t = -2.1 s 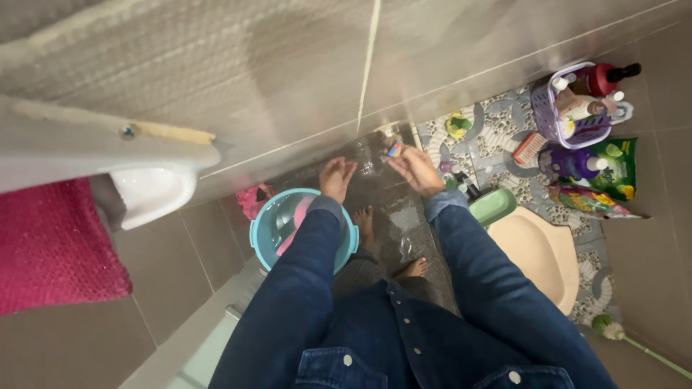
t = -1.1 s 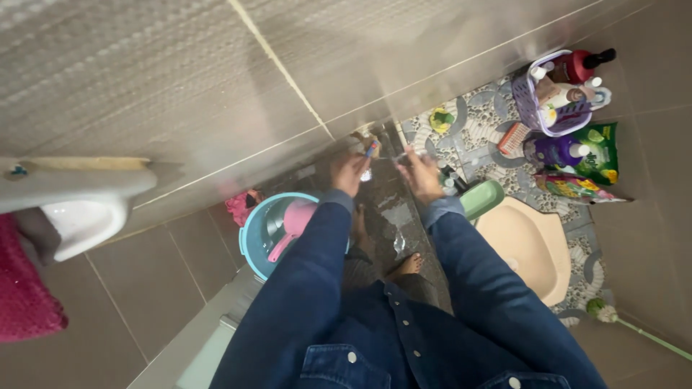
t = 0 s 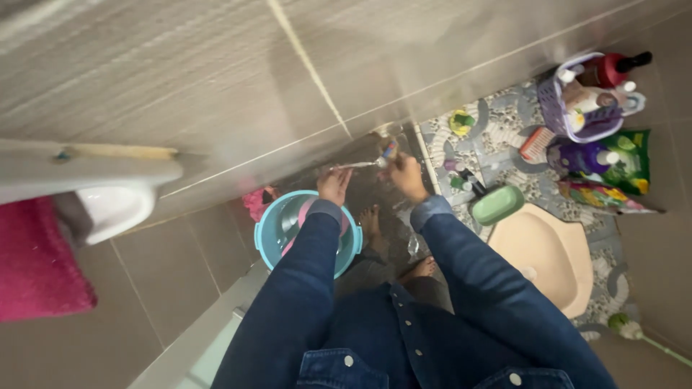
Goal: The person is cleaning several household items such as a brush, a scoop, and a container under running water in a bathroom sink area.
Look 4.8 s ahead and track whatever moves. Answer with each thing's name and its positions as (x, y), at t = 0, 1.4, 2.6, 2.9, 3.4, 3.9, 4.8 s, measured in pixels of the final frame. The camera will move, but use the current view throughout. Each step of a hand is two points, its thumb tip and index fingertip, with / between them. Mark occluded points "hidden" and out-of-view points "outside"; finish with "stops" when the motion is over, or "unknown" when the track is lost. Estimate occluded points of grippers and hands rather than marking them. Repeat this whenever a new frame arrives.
metal spoon: (362, 164) (412, 172) (451, 256) (494, 304) (522, 340) (569, 372) hidden
blue and pink tap handle: (388, 153) (359, 165) stops
left hand: (336, 166)/(338, 162) (389, 184)/(389, 176) (445, 256)/(443, 260) (486, 246)/(504, 274) (506, 345)/(503, 349) (525, 359)/(534, 347) (482, 351)/(485, 346)
right hand: (389, 157)/(388, 158) (427, 161)/(422, 160) (439, 269)/(429, 275) (480, 319)/(472, 330) (507, 353)/(495, 350) (564, 388)/(569, 382) (523, 358)/(523, 357)

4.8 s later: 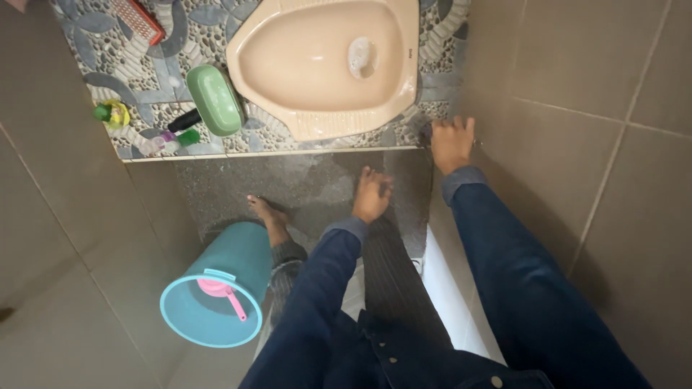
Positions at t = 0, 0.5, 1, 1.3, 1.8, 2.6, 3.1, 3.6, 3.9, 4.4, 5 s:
green oblong plastic container: (214, 99) (214, 99) (214, 99) (214, 99) (213, 88) (73, 289) (66, 360) (39, 350) (36, 351) (47, 320) (25, 288)
left hand: (390, 187)/(388, 177) (381, 191)/(384, 185) (358, 180)/(360, 178) (311, 175)/(313, 172) (279, 155)/(279, 150) (173, 239)/(165, 216) (131, 304)/(126, 282) (95, 311)/(105, 282) (93, 313)/(105, 280) (102, 284)/(95, 262) (58, 237)/(65, 228)
right hand: (436, 132)/(437, 127) (436, 137)/(437, 136) (375, 158)/(376, 151) (323, 152)/(328, 149) (297, 118)/(302, 122) (213, 208)/(223, 201) outside outside outside (15, 270)/(13, 246) (36, 255)/(63, 244)

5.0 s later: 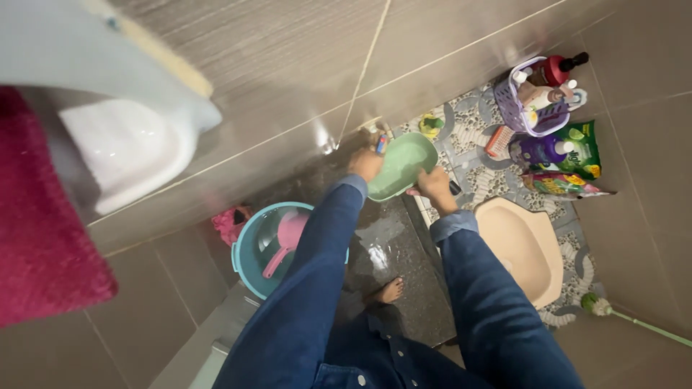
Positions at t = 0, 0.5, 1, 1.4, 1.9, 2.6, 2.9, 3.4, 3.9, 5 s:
green oblong plastic container: (401, 166) (383, 176) (383, 163) (381, 157) (389, 162) (401, 165) (398, 156) (373, 156) (389, 157) (384, 147)
left hand: (379, 155)/(375, 154) (369, 148)/(361, 145) (366, 138)/(355, 140) (365, 147)/(367, 141) (383, 155)/(384, 139) (382, 138)/(381, 135) (360, 136)/(368, 136) (350, 169)/(349, 165) (348, 139)/(359, 141) (364, 161)/(369, 165)
right hand: (418, 167)/(413, 173) (391, 163)/(394, 150) (366, 194)/(364, 190) (380, 155)/(383, 151) (401, 140)/(392, 136) (428, 168)/(413, 159) (437, 156)/(424, 153) (399, 147)/(394, 146) (429, 161)/(412, 154) (370, 182)/(368, 176)

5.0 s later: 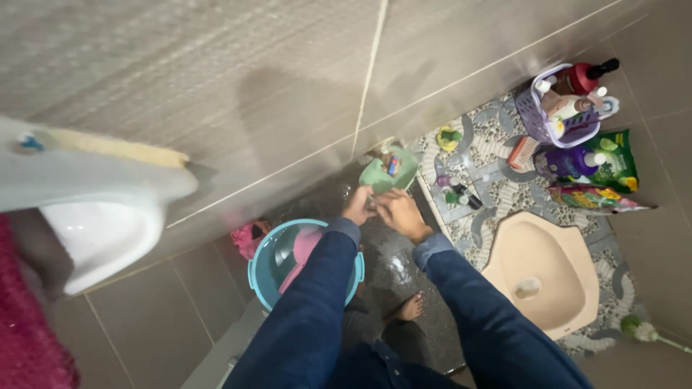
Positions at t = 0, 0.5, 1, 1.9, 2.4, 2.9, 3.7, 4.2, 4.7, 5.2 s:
green oblong plastic container: (389, 173) (409, 190) (407, 176) (400, 191) (389, 182) (388, 190) (399, 196) (400, 200) (397, 188) (404, 198)
left hand: (372, 183)/(377, 187) (379, 197)/(378, 182) (379, 190)/(374, 178) (392, 165)/(388, 161) (372, 172)/(379, 176) (370, 168)/(370, 164) (385, 172)/(381, 163) (365, 187)/(365, 178) (362, 184)/(360, 175) (370, 182)/(371, 170)
right hand: (375, 208)/(374, 201) (396, 167)/(408, 163) (381, 167)/(379, 167) (402, 170)/(394, 176) (378, 179)/(364, 187) (370, 203)/(375, 172) (379, 238)/(382, 236) (395, 163)/(387, 166) (384, 186)/(367, 190) (385, 210)/(377, 183)

